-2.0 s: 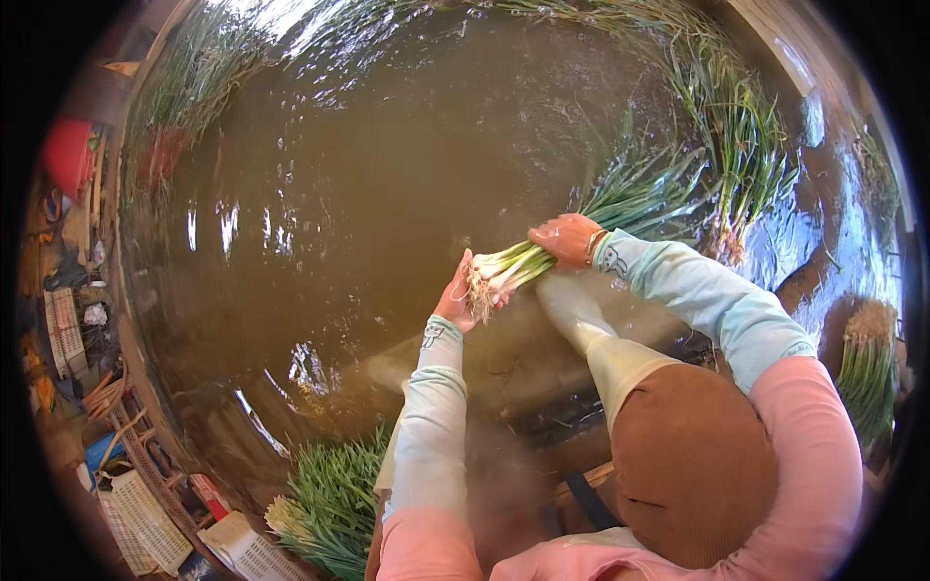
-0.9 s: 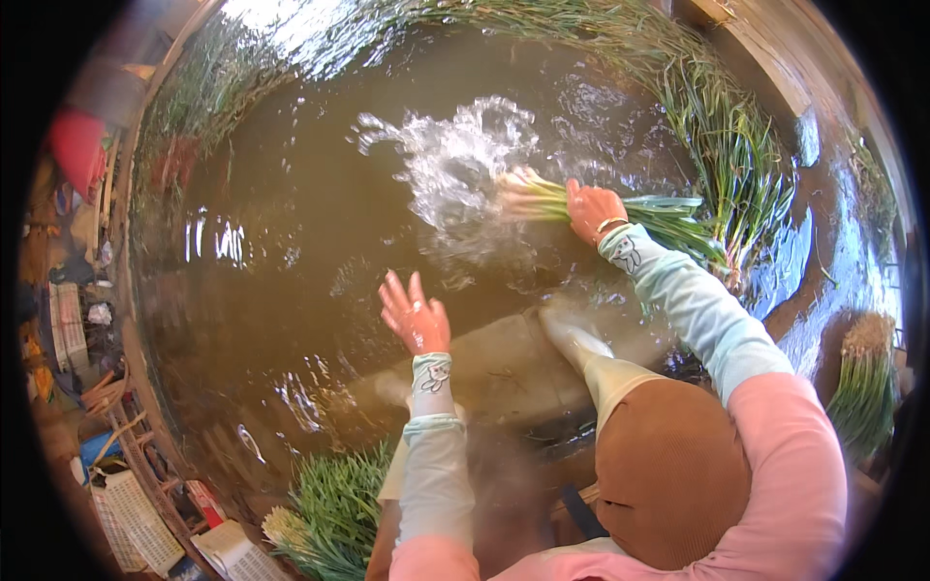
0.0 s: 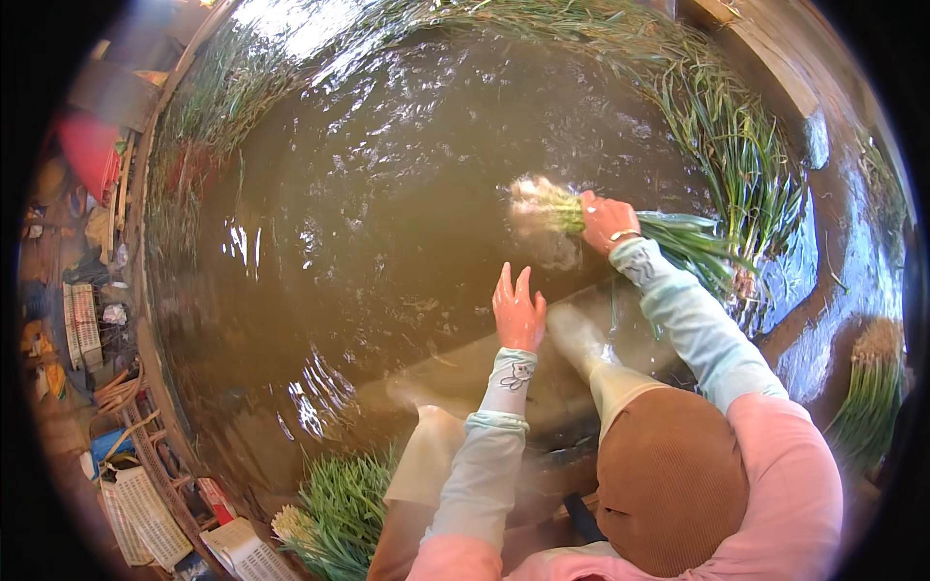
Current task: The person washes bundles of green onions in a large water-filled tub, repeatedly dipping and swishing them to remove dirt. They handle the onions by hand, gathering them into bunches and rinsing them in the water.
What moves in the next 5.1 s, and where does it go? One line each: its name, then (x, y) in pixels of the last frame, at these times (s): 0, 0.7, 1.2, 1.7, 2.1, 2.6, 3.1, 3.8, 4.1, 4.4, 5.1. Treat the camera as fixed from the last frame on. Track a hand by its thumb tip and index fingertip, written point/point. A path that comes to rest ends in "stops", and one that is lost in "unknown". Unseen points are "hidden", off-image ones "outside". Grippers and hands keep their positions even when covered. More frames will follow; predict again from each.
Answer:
bunch of green onions: (618, 225) (577, 211) (269, 464) (381, 538) (387, 520) (387, 520) (387, 520) hidden hidden hidden hidden
single green onion: hidden hidden hidden hidden hidden hidden hidden hidden (732, 216) (650, 201) (617, 260)
left hand: (538, 295)/(526, 269) (542, 243)/(530, 204) (251, 577)/(221, 568) outside (423, 572)/outside (430, 560)/(397, 573) (391, 570)/(344, 580) (475, 274)/(464, 216) (586, 304)/(577, 267) (612, 293)/(614, 288) (583, 314)/(592, 330)
right hand: (590, 215)/(592, 210) (551, 235)/(549, 222) (260, 546)/(237, 544) outside (393, 544)/(373, 558) (385, 547)/(356, 548) (618, 77)/(580, 51) (726, 245)/(728, 243) (711, 242)/(719, 243) (612, 276)/(608, 286) (628, 229)/(633, 229)

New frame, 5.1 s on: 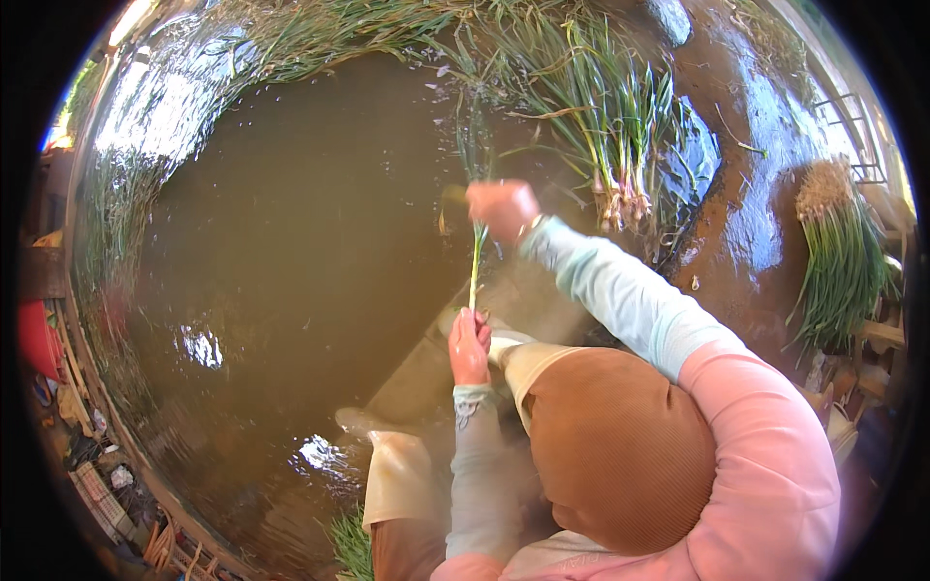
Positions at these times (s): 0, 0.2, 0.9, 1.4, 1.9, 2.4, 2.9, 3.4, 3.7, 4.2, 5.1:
single green onion: (478, 244) (474, 262) (494, 304) (474, 320) (464, 341) (453, 343) (448, 270) (403, 276) (349, 300) (338, 302) (376, 288)
left hand: (466, 312)/(482, 323) (463, 345)/(477, 352) (480, 378)/(490, 388) (465, 395)/(475, 403) (457, 411)/(467, 418) (450, 408)/(461, 414) (449, 343)/(466, 344) (385, 306)/(395, 297) (350, 296)/(370, 299) (344, 301)/(359, 295) (402, 307)/(418, 300)
right hand: (477, 209)/(481, 206) (541, 105)/(533, 120) (511, 120)/(506, 133) (444, 144)/(440, 144) (451, 116)/(455, 116) (514, 140)/(521, 148) (446, 328)/(445, 328) (439, 339)/(445, 340) (443, 319)/(456, 327) (522, 262)/(521, 259) (451, 331)/(440, 328)

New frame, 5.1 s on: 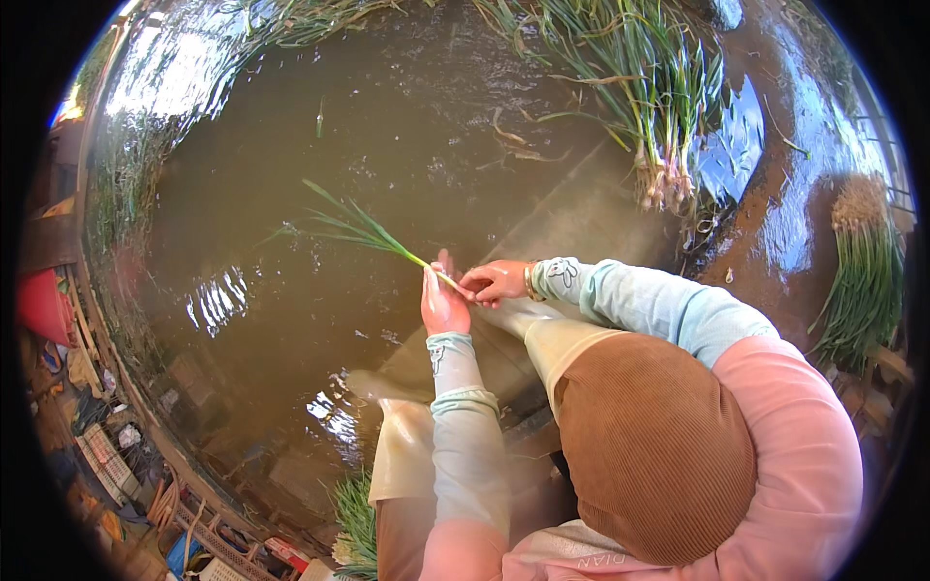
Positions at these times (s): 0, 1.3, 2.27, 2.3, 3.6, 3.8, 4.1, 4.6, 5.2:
single green onion: (397, 248) (447, 227) (418, 308) (417, 308) (426, 315) (431, 306) (417, 319) (414, 332) (416, 337)
single green onion: hidden (508, 165) (481, 267) (481, 268) (508, 272) (514, 266) (495, 290) (495, 311) (485, 312)
left hand: (424, 270)/(440, 264) (523, 270)/(524, 258) (465, 353)/(480, 348) (465, 355)/(479, 349) (480, 352)/(493, 347) (483, 347)/(496, 341) (463, 366)/(472, 363) (458, 382)/(468, 381) (455, 377)/(468, 374)
right hand: (474, 299)/(463, 294) (508, 219)/(519, 229) (522, 167)/(522, 175) (513, 182)/(512, 185) (549, 174)/(558, 183) (555, 166)/(568, 169) (570, 136)/(575, 136) (561, 145)/(565, 142) (528, 83)/(536, 91)

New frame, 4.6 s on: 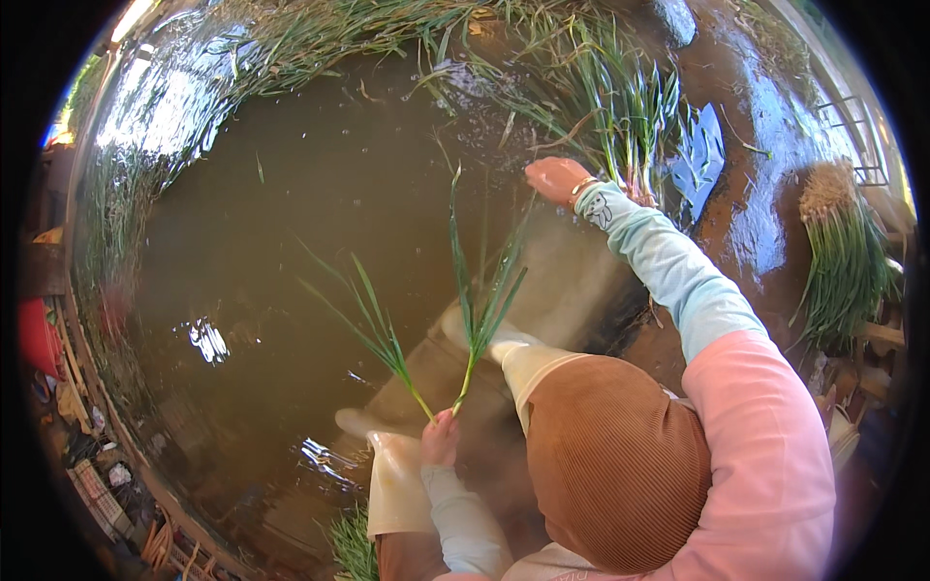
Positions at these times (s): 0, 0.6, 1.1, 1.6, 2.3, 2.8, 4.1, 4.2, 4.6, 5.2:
single green onion: (400, 367) (402, 371) (391, 344) (397, 332) (408, 291) (410, 314) (419, 363) (420, 365) (418, 368) (403, 347)
single green onion: (477, 343) (467, 344) (474, 293) (466, 293) (414, 283) (414, 300) (427, 350) (427, 350) (425, 355) (408, 333)
single green onion: hidden hidden hidden hidden (468, 243) (462, 269) (462, 327) (459, 327) (460, 333) (435, 302)
left hand: (446, 414)/(456, 412) (442, 408)/(455, 405) (441, 367)/(452, 372) (451, 375)/(459, 377) (485, 318)/(487, 307) (471, 332)/(481, 330) (472, 394)/(475, 386) (471, 393)/(474, 386) (470, 392)/(472, 385) (461, 363)/(468, 358)
right hand: (528, 178)/(533, 175) (495, 121)/(502, 129) (457, 356)/(459, 338) (608, 116)/(605, 120) (461, 286)/(477, 284) (467, 285)/(467, 296) (428, 191)/(434, 184) (446, 146)/(450, 147) (503, 217)/(506, 217) (451, 349)/(459, 347)

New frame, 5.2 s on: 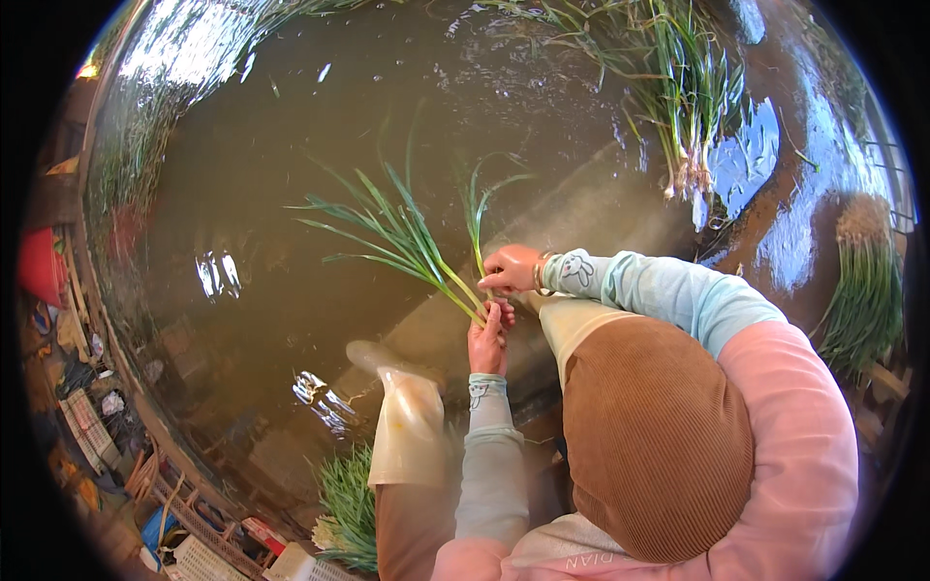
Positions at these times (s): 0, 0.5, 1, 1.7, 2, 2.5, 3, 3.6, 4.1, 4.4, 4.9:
single green onion: (433, 280) (418, 285) (357, 262) (457, 246) (447, 254) (437, 300) (432, 321) (429, 330) (419, 334) stops
single green onion: (440, 266) (426, 277) (364, 249) (460, 237) (449, 245) (436, 291) (432, 312) (428, 322) (416, 325) stops
single green onion: (475, 237) (471, 260) (384, 239) (468, 237) (459, 238) (457, 281) (459, 297) (461, 312) (448, 313) stops
single green onion: hidden hidden (633, 128) (514, 192) (511, 195) (499, 252) (485, 288) (486, 300) (463, 301) (458, 304) (467, 302)
left hand: (492, 305)/(500, 301) (474, 317)/(482, 319) (430, 269)/(434, 261) (519, 282)/(525, 278) (511, 288)/(520, 283) (491, 331)/(501, 331) (479, 355)/(492, 361) (479, 363)/(491, 372) (464, 371)/(480, 383) (458, 377)/(475, 387) (465, 375)/(479, 385)
right hand: (484, 288)/(493, 289) (576, 110)/(560, 104) (625, 147)/(635, 150) (519, 200)/(514, 215) (529, 192)/(521, 203) (469, 160)/(470, 152) (535, 108)/(534, 105) (485, 161)/(481, 156) (529, 211)/(507, 185) (507, 189)/(515, 187) (516, 135)/(504, 127)

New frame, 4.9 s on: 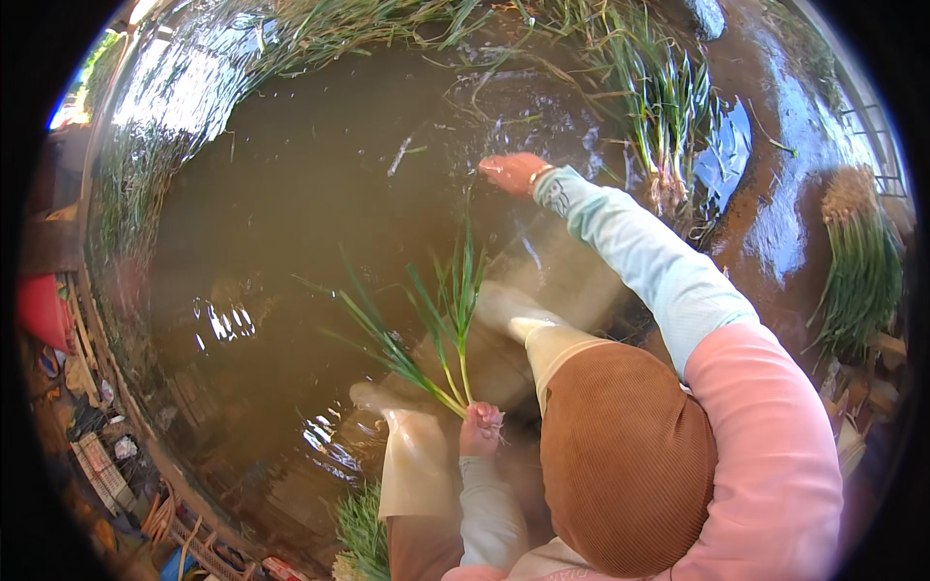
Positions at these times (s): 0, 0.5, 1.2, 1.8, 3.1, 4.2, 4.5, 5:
single green onion: (417, 378) (411, 352) (411, 329) (329, 344) hidden hidden hidden hidden
single green onion: (414, 370) (408, 347) (409, 324) (329, 337) hidden hidden hidden hidden
single green onion: (440, 353) (446, 324) (444, 300) hidden hidden hidden hidden hidden
single green onion: (461, 338) (458, 291) (449, 264) (320, 272) hidden hidden hidden hidden
left hand: (466, 408)/(480, 416) (487, 369)/(485, 348) (473, 334)/(479, 327) (382, 328)/(389, 312) (471, 297)/(481, 296) (462, 278)/(491, 273) (471, 270)/(491, 264) (395, 282)/(416, 255)
right hand: (491, 172)/(479, 166) (559, 190)/(550, 177) (495, 342)/(498, 333) (591, 169)/(591, 163) (487, 300)/(469, 295) (496, 303)/(487, 298) (503, 289)/(493, 283) (596, 274)/(595, 272)

